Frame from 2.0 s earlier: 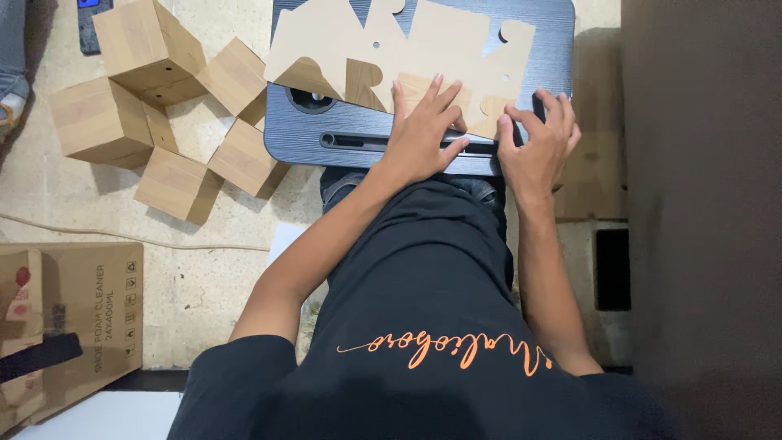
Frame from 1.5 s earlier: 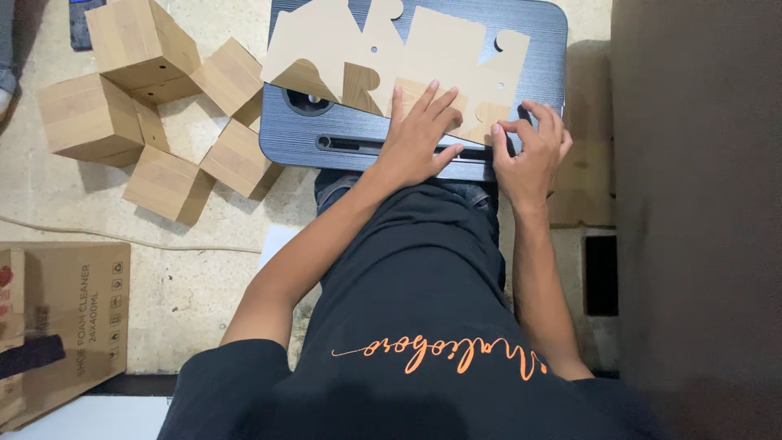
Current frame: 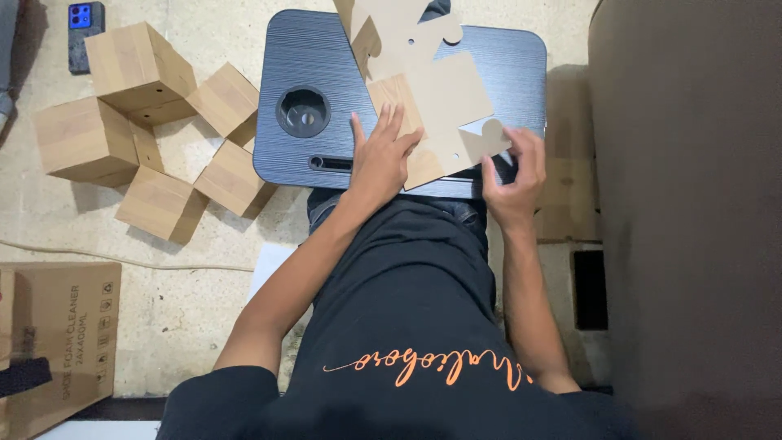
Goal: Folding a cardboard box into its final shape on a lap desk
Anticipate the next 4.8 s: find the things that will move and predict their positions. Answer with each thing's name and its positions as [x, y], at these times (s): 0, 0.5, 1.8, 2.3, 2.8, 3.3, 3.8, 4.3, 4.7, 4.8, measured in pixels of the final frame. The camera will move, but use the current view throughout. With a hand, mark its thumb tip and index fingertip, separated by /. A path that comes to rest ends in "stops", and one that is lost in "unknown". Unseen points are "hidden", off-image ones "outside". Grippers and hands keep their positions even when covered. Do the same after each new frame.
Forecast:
die-cut wood-print cardboard box blank: [403, 67] [434, 70] [453, 64] [467, 74] [465, 77] [465, 75] [464, 73] [471, 72] [475, 88] [477, 92]
left hand: [415, 147]/[421, 135] [428, 159]/[434, 134] [446, 158]/[429, 110] [448, 164]/[439, 107] [447, 168]/[440, 108] [452, 165]/[440, 105] [451, 172]/[439, 107] [456, 180]/[441, 111] [435, 194]/[441, 131] [436, 196]/[439, 135]
right hand: [484, 155]/[508, 124] [462, 167]/[468, 153] [446, 184]/[441, 179] [468, 171]/[451, 163] [472, 160]/[454, 151] [470, 159]/[453, 156] [475, 157]/[457, 148] [470, 146]/[484, 122] [471, 143]/[486, 125] [473, 143]/[492, 123]

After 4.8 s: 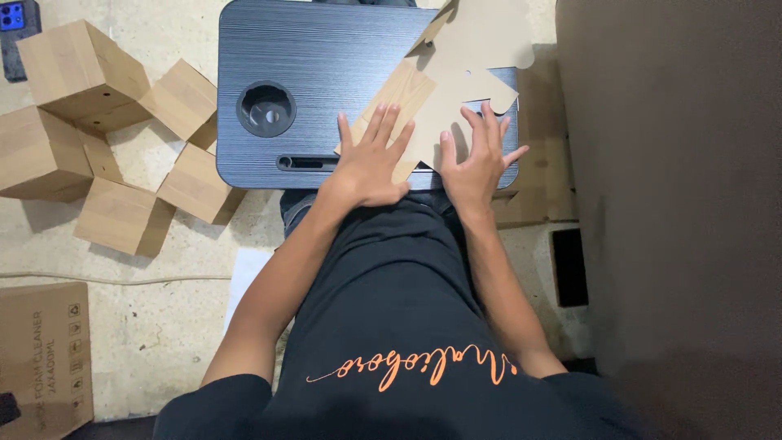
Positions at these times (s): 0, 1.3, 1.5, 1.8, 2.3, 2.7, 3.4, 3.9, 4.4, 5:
die-cut wood-print cardboard box blank: [445, 78] [436, 90] [435, 90] [436, 91] [432, 85] stops
left hand: [412, 189]/[410, 125] [412, 183]/[402, 116] [419, 187]/[407, 115] [425, 180]/[412, 113] [413, 159]/[400, 101] [409, 162]/[411, 111] [421, 163]/[406, 132] [427, 163]/[408, 133] stops
right hand: [445, 132]/[462, 111] [462, 164]/[454, 135] [469, 155]/[465, 130] [481, 153]/[478, 130] [439, 143]/[443, 142] [420, 155]/[426, 143] [424, 154]/[436, 153] [429, 142]/[446, 145] [432, 134]/[448, 138] [454, 107]/[467, 115]

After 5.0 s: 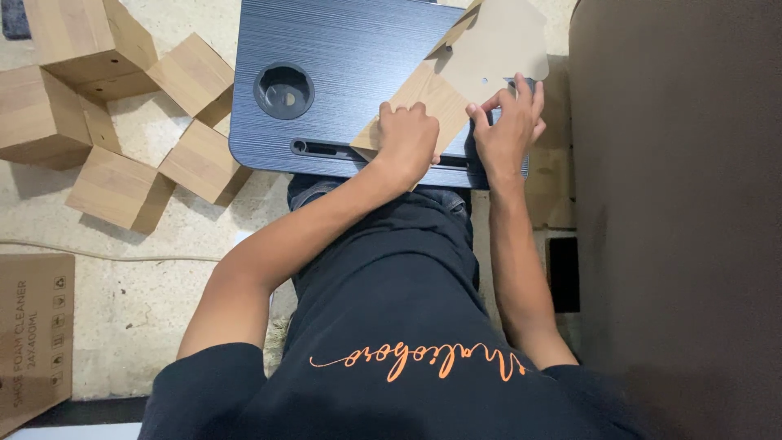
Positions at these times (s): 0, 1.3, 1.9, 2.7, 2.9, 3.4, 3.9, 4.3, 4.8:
die-cut wood-print cardboard box blank: [451, 82] [450, 84] [450, 84] [449, 81] [445, 80] [440, 103] stops
left hand: [436, 160]/[426, 136] [438, 159]/[422, 134] [438, 162]/[421, 137] [436, 159]/[423, 136] [436, 160]/[421, 135] [388, 160]/[391, 130] [447, 170]/[455, 130] [445, 139]/[448, 98] [444, 129]/[441, 84]
right hand: [473, 109]/[485, 118] [451, 134]/[463, 139] [448, 139]/[461, 145] [461, 123]/[470, 128] [441, 147]/[453, 154] [444, 175]/[458, 152] [485, 176]/[499, 138] [488, 161]/[501, 138] [475, 142]/[486, 126]

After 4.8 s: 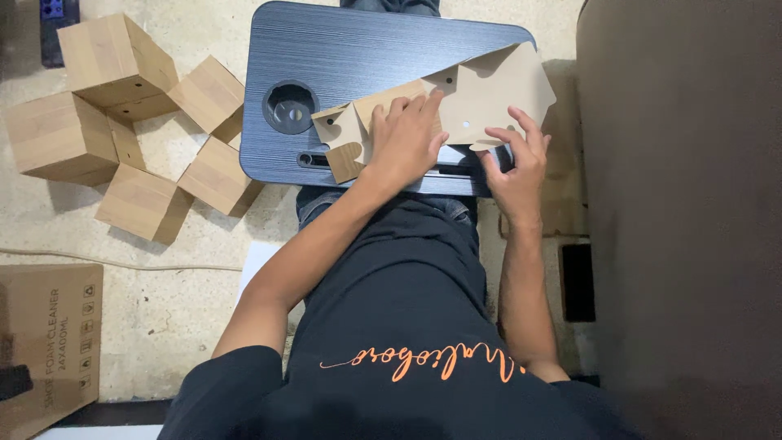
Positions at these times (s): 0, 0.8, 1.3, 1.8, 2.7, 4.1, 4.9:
left hand: [445, 137]/[441, 93] [448, 145]/[443, 111] [462, 152]/[447, 129] [438, 138]/[449, 119] [457, 140]/[464, 92] [451, 147]/[455, 124] [447, 148]/[456, 124]
right hand: [476, 149]/[486, 133] [478, 151]/[483, 141] [479, 154]/[482, 143] [480, 149]/[518, 111] [467, 140]/[499, 101] [476, 131]/[498, 104] [487, 133]/[496, 102]

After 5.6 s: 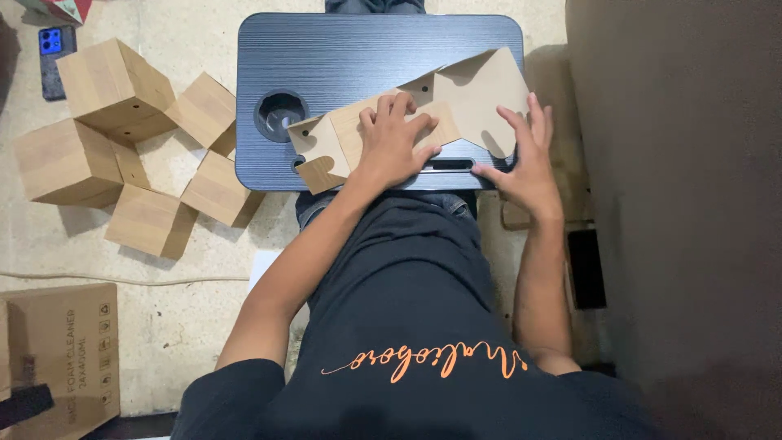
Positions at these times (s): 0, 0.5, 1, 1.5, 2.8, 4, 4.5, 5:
die-cut wood-print cardboard box blank: [412, 120] [397, 120] [390, 125] [389, 125] [387, 116] [387, 114] [380, 111] [375, 105]
left hand: [434, 150]/[429, 128] [414, 153]/[415, 136] [406, 161]/[402, 147] [444, 162]/[406, 136] [435, 147]/[413, 127] [435, 146]/[411, 127] [436, 144]/[413, 122] [429, 149]/[459, 108]
right hand: [472, 172]/[498, 110] [481, 185]/[503, 118] [471, 162]/[490, 115] [454, 152]/[472, 141] [480, 148]/[483, 128] [509, 139]/[478, 63] [498, 139]/[463, 103] [479, 154]/[468, 106]

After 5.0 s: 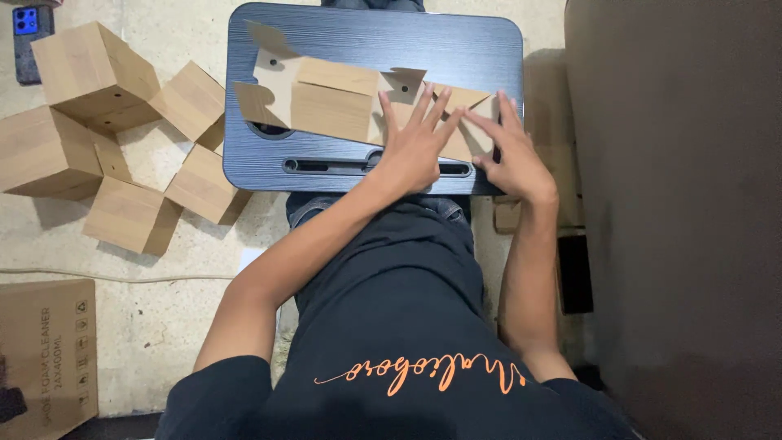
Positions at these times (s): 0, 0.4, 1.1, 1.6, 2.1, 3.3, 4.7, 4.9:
left hand: [426, 152]/[459, 112] [455, 139]/[457, 110] [475, 147]/[467, 111] [480, 155]/[467, 109] [478, 158]/[468, 109] [478, 157]/[468, 107] [389, 139]/[390, 119] [338, 110]/[307, 80]
right hand: [477, 160]/[468, 111] [471, 159]/[505, 120] [488, 146]/[481, 127] [486, 147]/[509, 115] [492, 128]/[519, 93] [483, 138]/[504, 99] [471, 147]/[492, 109] [461, 159]/[466, 152]

